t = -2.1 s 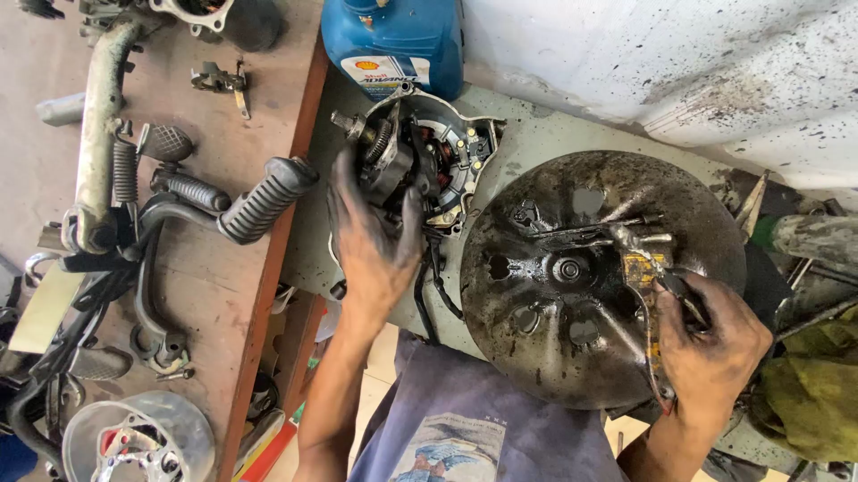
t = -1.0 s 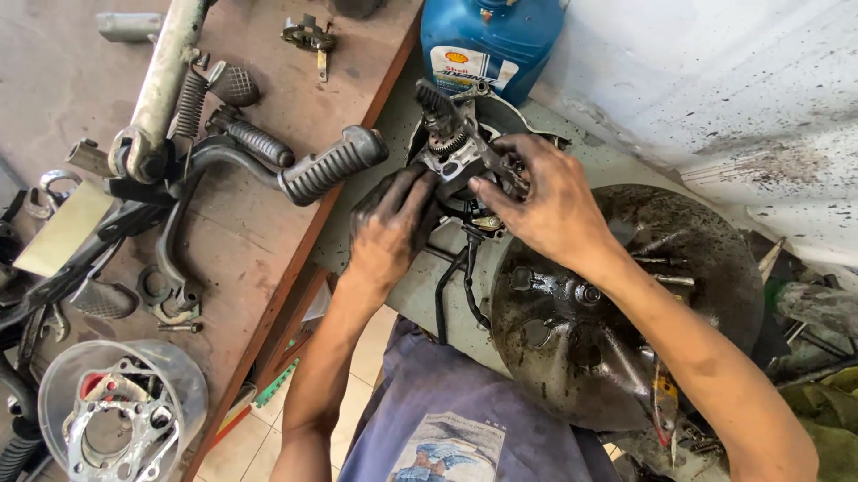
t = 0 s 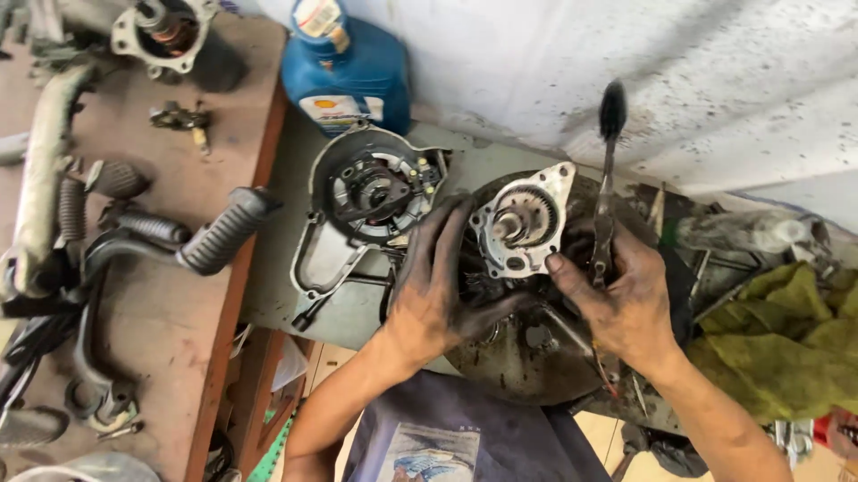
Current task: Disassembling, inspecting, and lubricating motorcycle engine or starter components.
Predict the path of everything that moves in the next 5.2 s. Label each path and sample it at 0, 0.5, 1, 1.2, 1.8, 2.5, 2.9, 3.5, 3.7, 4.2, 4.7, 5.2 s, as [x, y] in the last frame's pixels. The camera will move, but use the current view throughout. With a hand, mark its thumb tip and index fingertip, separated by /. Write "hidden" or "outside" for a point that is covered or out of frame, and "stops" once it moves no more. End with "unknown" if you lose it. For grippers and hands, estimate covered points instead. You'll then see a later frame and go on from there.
starter housing half with gear and shaft: [523, 224] [535, 272] [493, 297] [523, 292] [589, 302] [607, 294] [605, 298] [621, 314] [623, 319] [605, 319] [630, 324] [601, 330]
grey starter housing cover with round boss: [373, 195] [373, 195] [373, 195] [373, 195] [373, 195] [373, 195] [374, 198] [376, 189] [385, 193] [377, 181] [427, 226] [490, 265]
greasy toothbrush: [607, 181] [681, 321] [646, 328] [644, 333] [637, 283] [677, 235] [660, 236] [671, 243] [686, 247] [668, 249] [709, 263] [678, 270]
left hand: [517, 300]/[465, 199] [515, 331]/[524, 203] [475, 252]/[476, 205] [512, 360]/[493, 221] [575, 372]/[554, 248] [490, 300]/[486, 268] [399, 217]/[382, 169] [408, 215]/[389, 149] [405, 224]/[381, 145] [402, 223]/[374, 125] [406, 260]/[446, 195] [488, 286]/[497, 227]
right hand: [552, 262]/[567, 243] [710, 347]/[701, 309] [665, 352]/[676, 330] [640, 373]/[653, 329] [599, 373]/[614, 303] [654, 329]/[629, 264] [680, 316]/[617, 274] [637, 344]/[655, 290] [630, 353]/[629, 309] [583, 372]/[639, 339] [686, 356]/[647, 294] [657, 391]/[607, 352]

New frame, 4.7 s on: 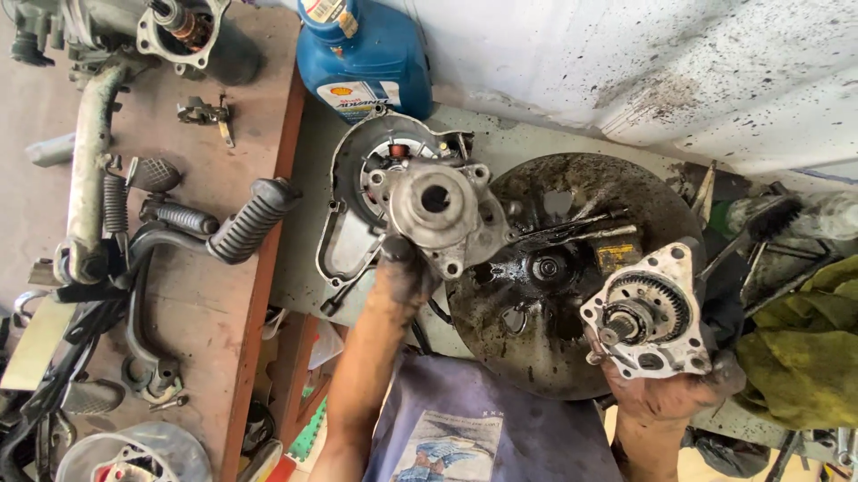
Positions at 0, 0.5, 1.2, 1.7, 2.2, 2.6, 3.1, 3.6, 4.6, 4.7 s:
starter housing half with gear and shaft: [648, 313] [624, 319] [639, 315] [632, 323] [601, 321] [594, 318] [617, 295] [635, 292] [618, 323] [618, 323]
grey starter housing cover with round boss: [440, 212] [505, 251] [524, 272] [519, 289] [523, 294] [518, 294] [545, 294] [566, 276] [546, 301] [543, 301]
greasy toothbrush: [737, 248] [711, 255] [757, 270] [753, 342] [678, 331] [666, 325] [687, 242] [738, 287] [688, 291] [692, 290]
left hand: [401, 248]/[449, 180] [484, 274]/[500, 212] [540, 324]/[539, 230] [539, 331]/[524, 255] [546, 344]/[537, 266] [546, 340]/[538, 263] [526, 337]/[570, 320] [551, 377]/[583, 264] [559, 375]/[574, 260] [557, 370]/[567, 264]
right hand: [706, 348]/[669, 281] [684, 382]/[630, 341] [692, 381]/[674, 268] [612, 392]/[674, 295] [574, 376]/[637, 299] [570, 374]/[645, 311] [645, 354]/[640, 272] [604, 345]/[669, 273] [573, 392]/[668, 285] [584, 397]/[657, 275]

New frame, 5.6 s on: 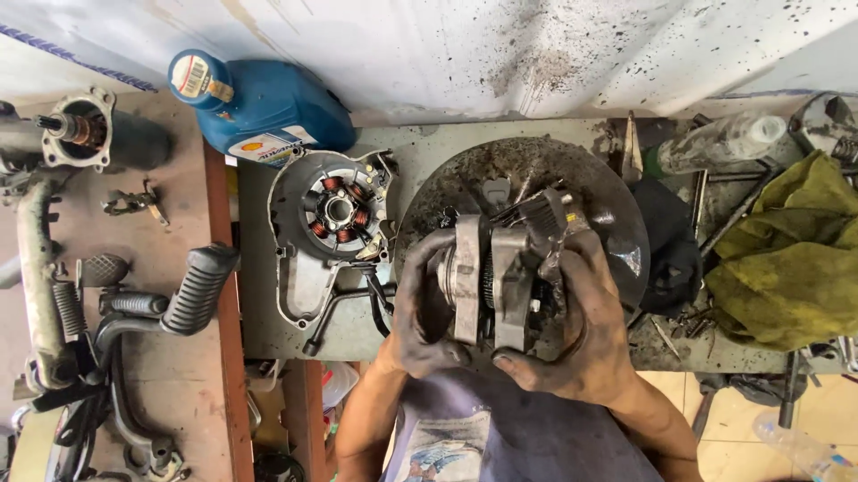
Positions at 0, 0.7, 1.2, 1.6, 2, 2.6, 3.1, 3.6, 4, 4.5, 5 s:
starter housing half with gear and shaft: [511, 287] [607, 266] [609, 248] [607, 255] [559, 249] [521, 253] [522, 265] [489, 254] [434, 251] [440, 266] [482, 258]
grey starter housing cover with round boss: [464, 277] [551, 283] [570, 288] [565, 259] [528, 262] [495, 261] [540, 308] [521, 285] [455, 273] [447, 288] [487, 289]
greasy toothbrush: [550, 241] [609, 171] [600, 166] [613, 158] [584, 161] [616, 215] [698, 243] [665, 216] [618, 210] [585, 253] [589, 232]
left hand: [477, 362]/[447, 239] [572, 365]/[552, 229] [609, 370]/[577, 235] [567, 329]/[548, 193] [536, 314]/[507, 165] [503, 290]/[433, 192] [502, 347]/[522, 249] [484, 315]/[514, 215] [413, 275]/[456, 230] [410, 289]/[442, 245] [471, 293]/[489, 243]
right hand: [495, 359]/[549, 249] [629, 317]/[560, 239] [574, 298]/[562, 234] [613, 276]/[546, 240] [624, 270]/[531, 250] [574, 280]/[583, 222] [609, 305]/[604, 260] [574, 278]/[577, 245] [600, 285]/[607, 242] [599, 281]/[607, 261] [723, 317]/[740, 313]

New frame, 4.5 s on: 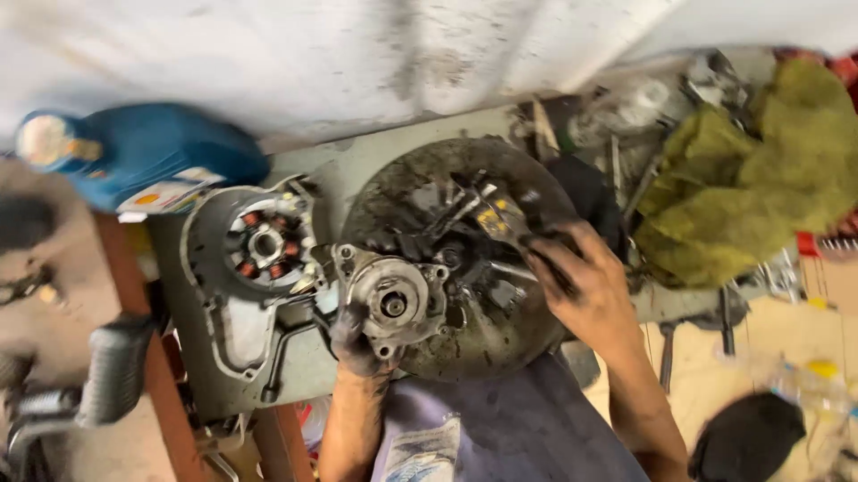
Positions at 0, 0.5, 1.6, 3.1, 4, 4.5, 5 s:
starter housing half with gear and shaft: [379, 281] [417, 265] [435, 277] [371, 111] [363, 78] [341, 63] [342, 58]
grey starter housing cover with round boss: [391, 301] [428, 294] [441, 311] [402, 164] [390, 136] [377, 116] [390, 98]
greasy toothbrush: [516, 234] [514, 211] stops
large T-handle socket wrench: [643, 187] [643, 187] [639, 161] [607, 229] [710, 268] [639, 227] [580, 253]
left hand: [352, 314]/[379, 259] [409, 304]/[423, 246] [409, 329]/[433, 273] [377, 201]/[398, 83] [358, 167]/[388, 47] [353, 151]/[374, 38] [361, 136]/[378, 31]
right hand: [532, 259]/[534, 239] [657, 262]/[670, 254] [634, 259]/[636, 248] [595, 305]/[588, 287] [622, 324]/[604, 307] [602, 328]/[590, 313] [600, 335]/[591, 327]

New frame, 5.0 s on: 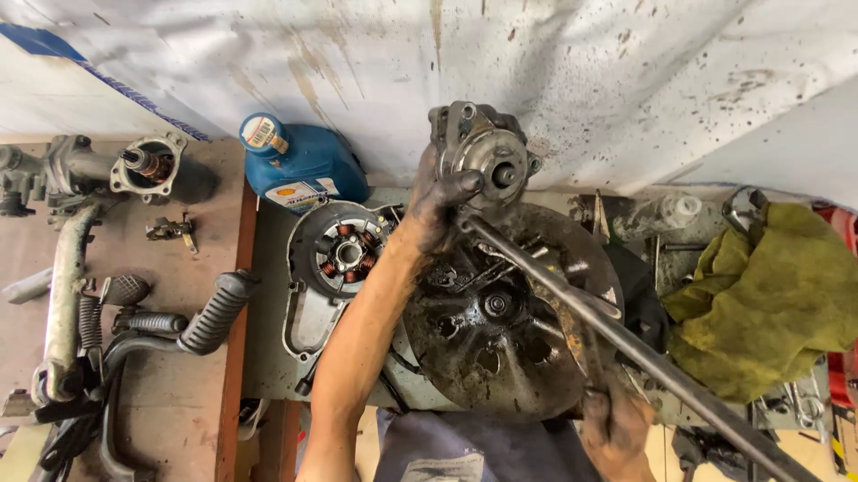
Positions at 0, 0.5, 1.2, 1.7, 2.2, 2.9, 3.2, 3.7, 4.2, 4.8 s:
starter housing half with gear and shaft: [466, 131] [454, 149] [455, 151] [447, 151] [431, 134] [443, 146] [447, 145] [438, 146] [436, 156] [434, 175]
grey starter housing cover with round boss: [491, 165] [478, 186] [483, 181] [475, 186] [462, 164] [475, 179] [478, 179] [469, 178] [473, 183] [469, 213]
large T-handle socket wrench: [603, 341] [619, 323] [648, 289] [672, 344] [617, 301] [670, 340] [778, 356] [651, 317] [700, 324] [749, 359]
left hand: [468, 183]/[492, 120] [460, 207]/[485, 134] [469, 218]/[478, 144] [464, 204]/[484, 139] [451, 198]/[467, 130] [460, 208]/[469, 133] [462, 212]/[472, 133] [451, 212]/[458, 137] [466, 216]/[467, 148] [453, 242]/[467, 153]

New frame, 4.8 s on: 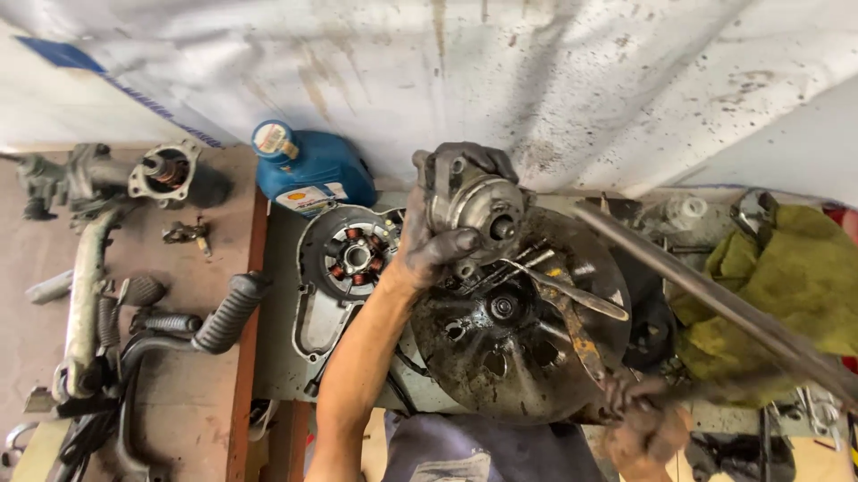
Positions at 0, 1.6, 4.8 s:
starter housing half with gear and shaft: [456, 174] [450, 213] [414, 211]
grey starter housing cover with round boss: [488, 212] [455, 173] [460, 215]
large T-handle socket wrench: [764, 368] hidden [794, 361]
left hand: [472, 239]/[487, 154] [415, 196]/[461, 161] [424, 236]/[444, 171]

